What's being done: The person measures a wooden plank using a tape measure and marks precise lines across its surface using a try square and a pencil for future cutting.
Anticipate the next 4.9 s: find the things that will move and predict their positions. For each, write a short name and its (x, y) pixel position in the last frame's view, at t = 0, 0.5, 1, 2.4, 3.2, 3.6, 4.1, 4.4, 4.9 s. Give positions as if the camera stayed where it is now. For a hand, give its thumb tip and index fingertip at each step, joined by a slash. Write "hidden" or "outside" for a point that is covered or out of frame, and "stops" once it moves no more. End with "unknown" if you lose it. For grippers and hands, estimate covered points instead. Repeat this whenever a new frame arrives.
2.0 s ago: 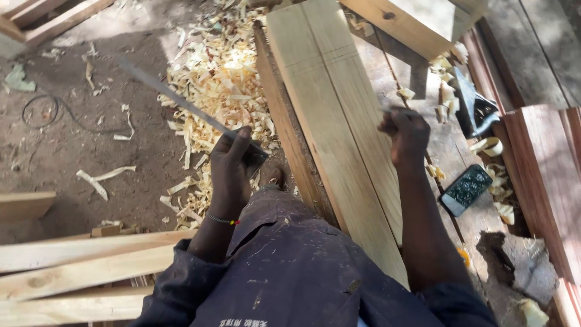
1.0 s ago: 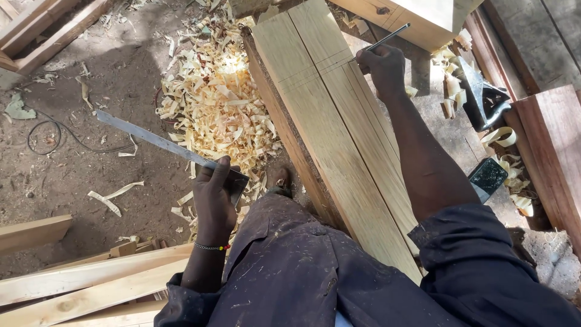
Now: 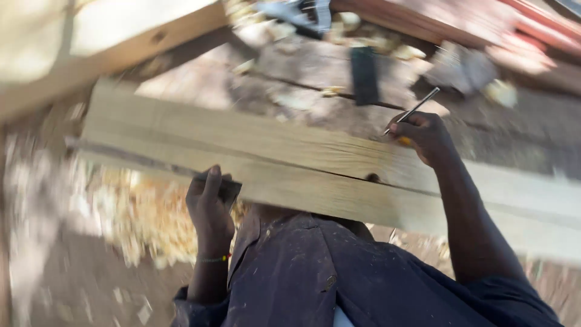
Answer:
metal try square: (159, 165) (312, 91) (398, 114) outside outside (580, 228) outside outside outside
silver pencil: (413, 110) (557, 312) outside outside outside (576, 293) outside outside outside
left hand: (215, 166)/(218, 172) (326, 132)/(322, 138) (395, 172)/(385, 182) outside/(577, 288) (544, 291)/(577, 257) (553, 290)/outside stops
right hand: (390, 129)/(391, 128) (530, 280)/(528, 279) outside/(578, 278) (573, 314)/(561, 307) (575, 289)/(560, 282) (560, 281)/(546, 275) (567, 283)/(552, 275) outside outside

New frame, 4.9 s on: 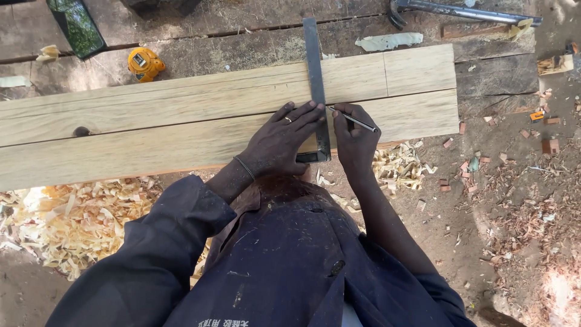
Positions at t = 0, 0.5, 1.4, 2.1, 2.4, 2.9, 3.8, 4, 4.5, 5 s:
metal try square: (318, 93) (318, 92) (321, 94) (375, 86) (381, 86) (382, 87) (382, 91) (381, 90) (381, 85) (374, 85)
silver pencil: (352, 119) (354, 161) (387, 185) (407, 194) (425, 173) (419, 111) (417, 112) (413, 116) (414, 105) (411, 184)
left hand: (308, 169)/(323, 121) (308, 169)/(320, 127) (310, 169)/(323, 125) (361, 159)/(378, 114) (366, 158)/(383, 113) (367, 159)/(383, 112) (366, 156)/(386, 111) (366, 157)/(385, 112) (367, 158)/(382, 113) (356, 153)/(363, 138)
right hand: (339, 111)/(337, 106) (336, 147)/(334, 146) (369, 179)/(367, 176) (390, 183)/(389, 178) (415, 160)/(408, 154) (410, 107)/(406, 101) (404, 107)/(401, 101) (403, 110)/(400, 104) (407, 105)/(398, 105) (399, 179)/(394, 175)

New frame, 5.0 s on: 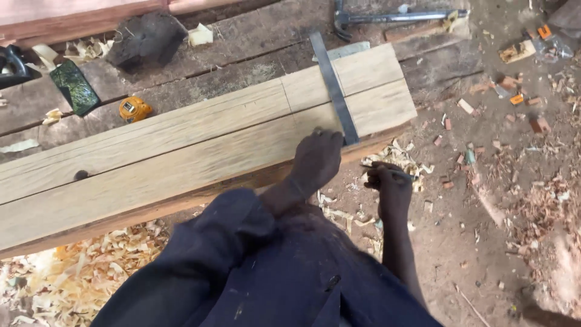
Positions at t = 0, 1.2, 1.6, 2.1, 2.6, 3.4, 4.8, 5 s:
metal try square: (335, 92) outside outside outside outside outside outside outside
silver pencil: (390, 174) (224, 228) (192, 212) (190, 228) (88, 283) (98, 256) (14, 219) outside
left hand: (334, 155)/(338, 140) (31, 248)/(10, 246) (3, 223)/outside outside outside outside outside outside
right hand: (378, 170)/(374, 168) (208, 227)/(210, 220) (179, 215)/(181, 211) (180, 238)/(174, 239) (76, 278)/(85, 267) (84, 251)/(90, 243) (3, 212)/(11, 204) outside

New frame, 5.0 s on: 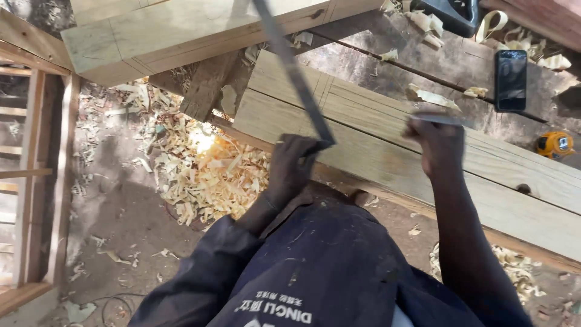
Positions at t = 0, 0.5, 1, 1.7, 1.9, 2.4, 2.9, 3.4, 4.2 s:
metal try square: (297, 78) (195, 141) (205, 157) (230, 140) (239, 135) (322, 104) (453, 100) (496, 103) (466, 86)
silver pencil: (433, 118) (354, 45) (346, 47) (346, 51) (384, 64) (494, 107) outside outside outside
left hand: (320, 156)/(322, 144) (271, 175)/(260, 174) (279, 184)/(266, 182) (297, 174)/(285, 173) (307, 173)/(296, 171) (368, 164)/(360, 162) (438, 164)/(442, 153) (464, 177)/(467, 164) (443, 164)/(445, 151)
right hand: (410, 120)/(415, 116) (337, 73)/(343, 73) (329, 76)/(334, 74) (335, 78)/(335, 76) (371, 93)/(371, 90) (477, 136)/(477, 130) outside outside outside

